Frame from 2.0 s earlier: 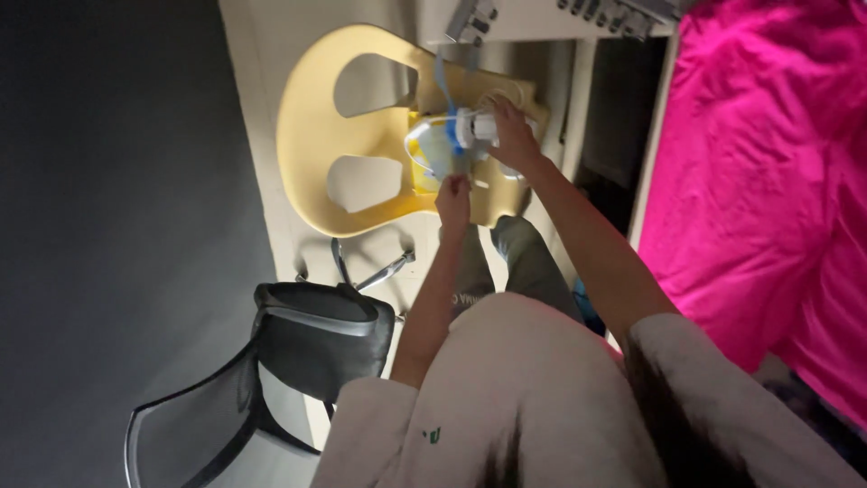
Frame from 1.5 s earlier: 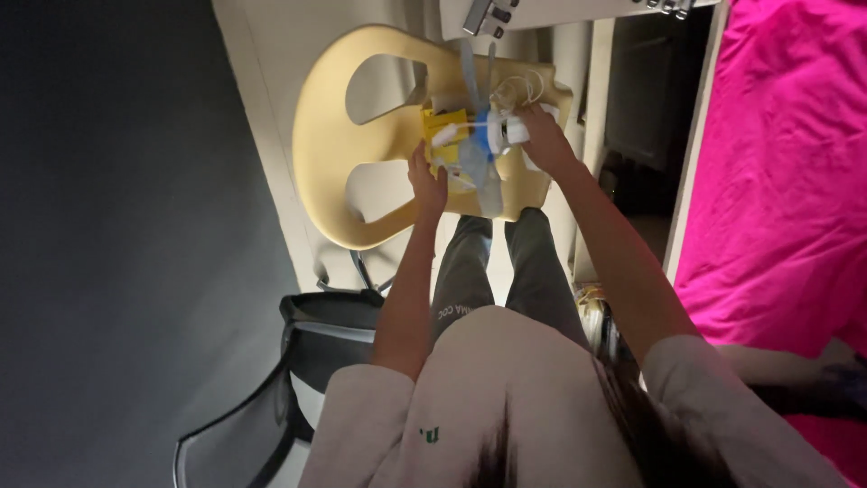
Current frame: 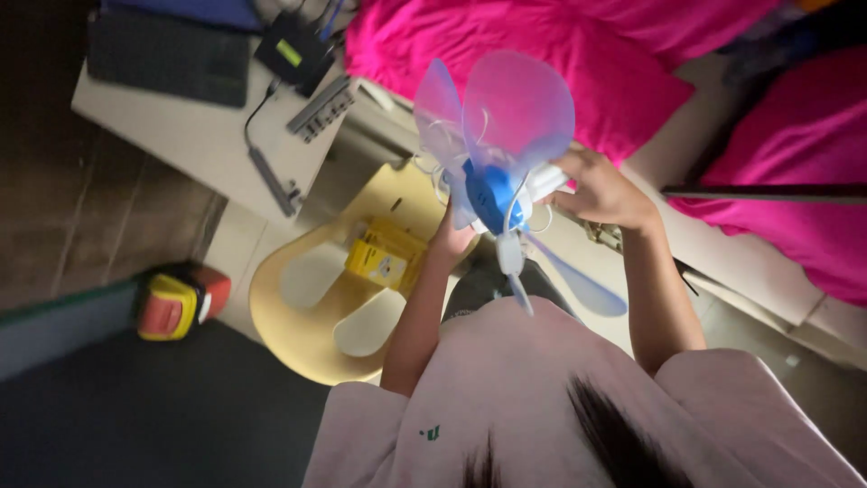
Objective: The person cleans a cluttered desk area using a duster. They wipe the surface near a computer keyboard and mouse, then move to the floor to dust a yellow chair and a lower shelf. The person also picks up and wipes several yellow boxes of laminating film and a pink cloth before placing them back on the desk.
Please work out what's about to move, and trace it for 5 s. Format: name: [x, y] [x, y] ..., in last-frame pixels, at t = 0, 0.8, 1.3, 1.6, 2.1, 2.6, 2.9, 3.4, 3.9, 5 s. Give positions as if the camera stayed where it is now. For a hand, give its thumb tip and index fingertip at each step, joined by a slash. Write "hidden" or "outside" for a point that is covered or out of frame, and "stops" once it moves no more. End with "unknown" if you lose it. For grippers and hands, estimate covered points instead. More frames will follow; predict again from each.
blue and white clip fan with cord: [504, 190] [649, 140] [631, 107] [660, 88] [688, 58] [695, 56] [694, 65] [726, 53] stops
left hand: [455, 183]/[481, 171] [552, 146]/[562, 158] [546, 108]/[567, 112] [571, 103]/[581, 87] [584, 87]/[587, 56] [588, 95]/[594, 54] [564, 148]/[559, 115] [539, 136]/[545, 137] [703, 169]/[721, 154] [577, 140]/[589, 143]
right hand: [545, 204]/[533, 177] [631, 179]/[676, 131] [608, 141]/[653, 100] [643, 125]/[677, 78] [661, 91]/[689, 58] [662, 90]/[695, 61] [577, 158]/[623, 130] [511, 195]/[514, 189] [569, 169]/[585, 150] [614, 213]/[607, 186]

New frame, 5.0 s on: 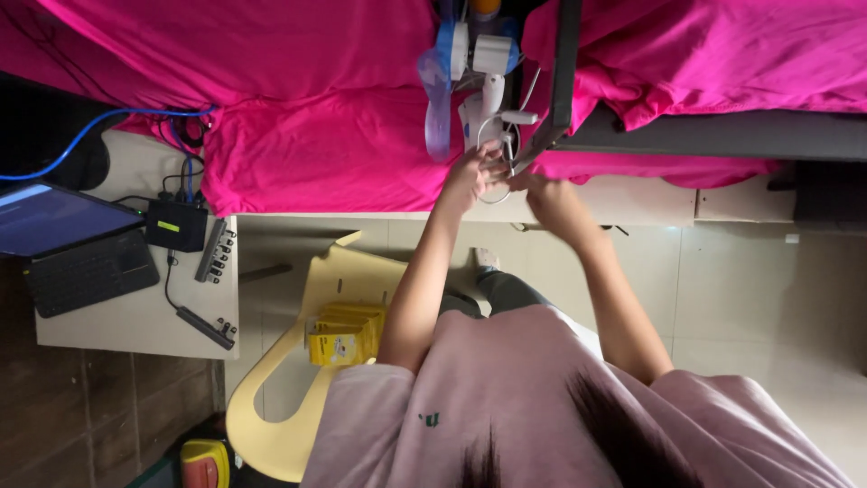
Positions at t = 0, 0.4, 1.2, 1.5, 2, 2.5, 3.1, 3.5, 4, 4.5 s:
small yellow laminating film box: [335, 348] [335, 348] [335, 348] [335, 348] [335, 348] [335, 348] [388, 338] [352, 337] [354, 350] [420, 367]
stack of yellow laminating film boxes: [348, 320] [348, 320] [348, 320] [348, 320] [348, 320] [348, 320] [381, 314] [353, 315] [355, 317] [411, 317]
left hand: [484, 149]/[497, 145] [511, 133]/[509, 115] [489, 125]/[489, 111] [485, 142]/[485, 126] [439, 233]/[437, 217] [401, 334]/[400, 328] [431, 336]/[438, 318] [409, 330]/[420, 309] [406, 341]/[426, 326] [415, 319]/[434, 318]
right hand: [532, 197]/[511, 179] [547, 136]/[547, 134] [496, 121]/[495, 112] [538, 140]/[541, 134] [451, 251]/[442, 240] [419, 284]/[417, 282] [426, 269]/[428, 284] [424, 256]/[429, 269] [436, 271]/[436, 283] [472, 283]/[458, 296]

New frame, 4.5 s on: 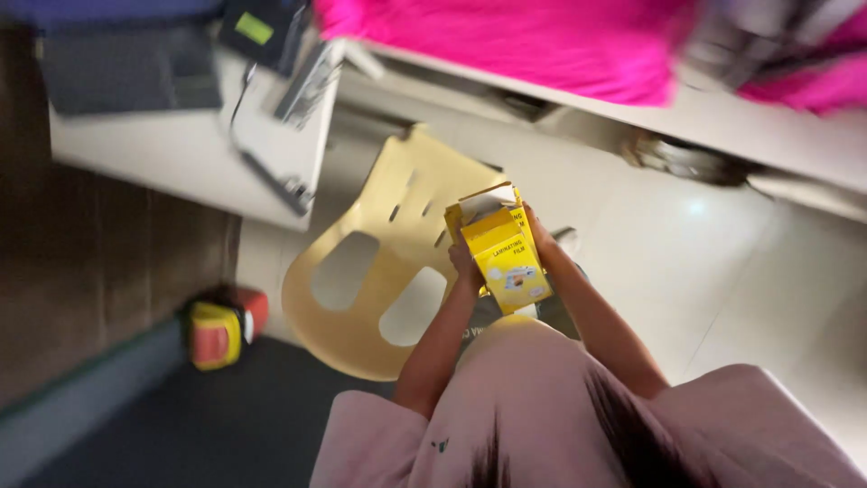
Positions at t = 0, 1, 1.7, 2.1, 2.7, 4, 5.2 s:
small yellow laminating film box: [507, 263] [584, 370] outside outside outside outside outside
stack of yellow laminating film boxes: [488, 213] [608, 325] outside outside outside outside outside
left hand: [459, 223]/[474, 229] [574, 298]/[557, 299] outside outside outside/[548, 487] outside outside
right hand: [524, 201]/[502, 212] [605, 340]/[587, 322] outside outside outside outside outside

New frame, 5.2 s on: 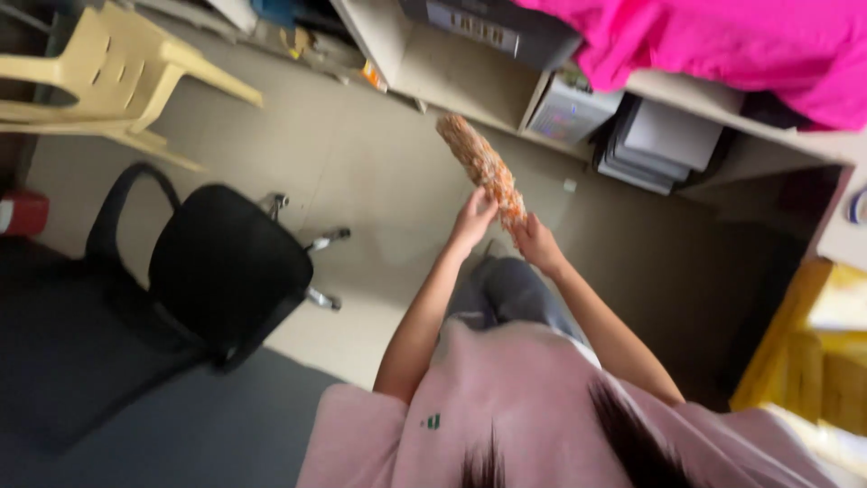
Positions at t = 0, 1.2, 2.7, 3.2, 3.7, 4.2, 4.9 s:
orange and white fluffy duster: [482, 165] [485, 86] [431, 123] [444, 48] [448, 95] [402, 106] [398, 147]
left hand: [498, 201]/[493, 187] [473, 127]/[473, 118] [430, 125]/[421, 118] [432, 116]/[424, 109] [419, 126]/[407, 122] [379, 142]/[371, 145] [416, 169]/[408, 169]
right hand: [515, 221]/[523, 224] [481, 117]/[486, 110] [458, 168]/[457, 159] [448, 75]/[448, 67] [460, 157]/[461, 145] [442, 161]/[439, 151] [456, 205]/[449, 182]

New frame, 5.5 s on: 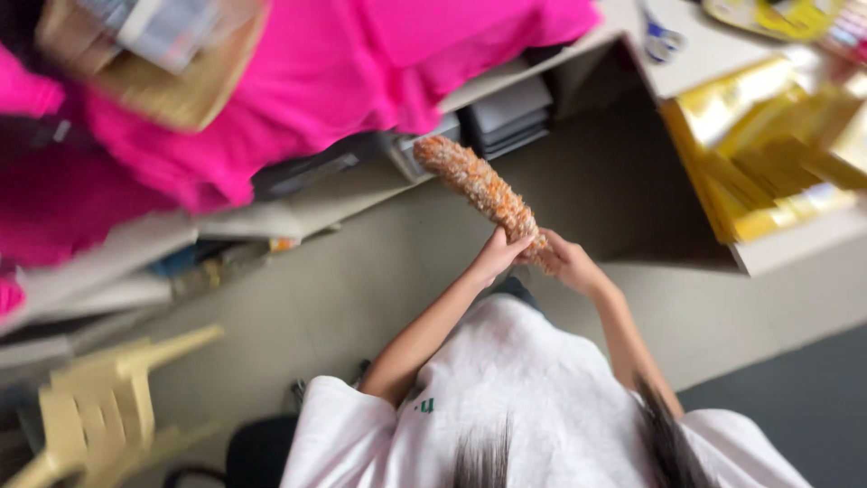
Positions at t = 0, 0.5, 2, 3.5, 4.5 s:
small yellow laminating film box: [833, 133] [833, 133] [805, 146] [782, 102] [856, 80]
orange and white fluffy duster: [478, 190] [764, 70] outside outside outside
left hand: [530, 236]/[525, 222] [683, 146]/[684, 126] outside/[859, 92] [855, 76]/[854, 82] outside
right hand: [541, 252]/[533, 230] [675, 182]/[710, 148] outside outside outside

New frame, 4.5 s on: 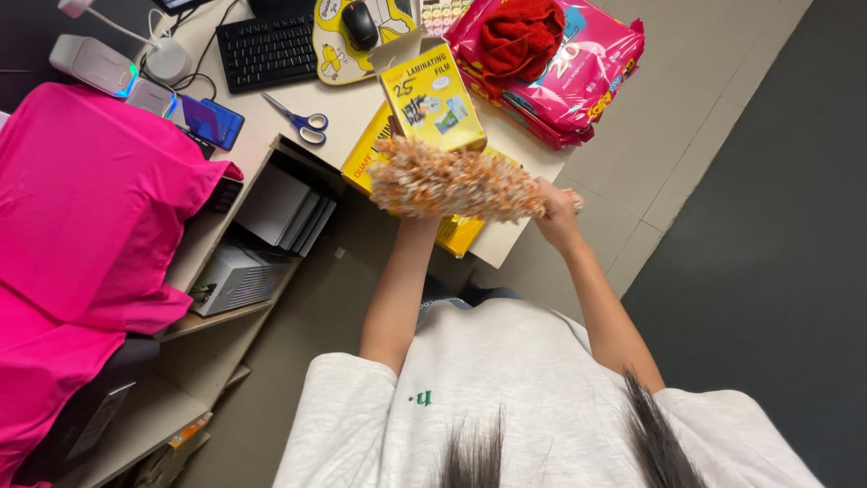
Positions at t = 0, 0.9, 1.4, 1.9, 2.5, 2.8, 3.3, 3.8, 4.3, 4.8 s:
small yellow laminating film box: [432, 98] [430, 108] [416, 121] [417, 108] [417, 117] [410, 109] [417, 123] [408, 102] stops
orange and white fluffy duster: [461, 183] [496, 107] [573, 54] [572, 39] stops
left hand: [392, 133]/[423, 105] [438, 162]/[405, 97] [425, 172]/[398, 109] [429, 145]/[393, 126] [400, 143]/[389, 124] [399, 141]/[385, 121] [415, 157]/[396, 163] [438, 132]/[405, 138] [434, 129]/[413, 137] [430, 127]/[420, 123]
right hand: [519, 206]/[518, 196] [556, 174]/[546, 154] [545, 118]/[575, 93] [490, 89]/[476, 65] [443, 111]/[430, 102] [429, 100]/[424, 92] [431, 107]/[418, 99] [426, 113]/[412, 94] [429, 116]/[409, 101] [428, 107]/[414, 94]

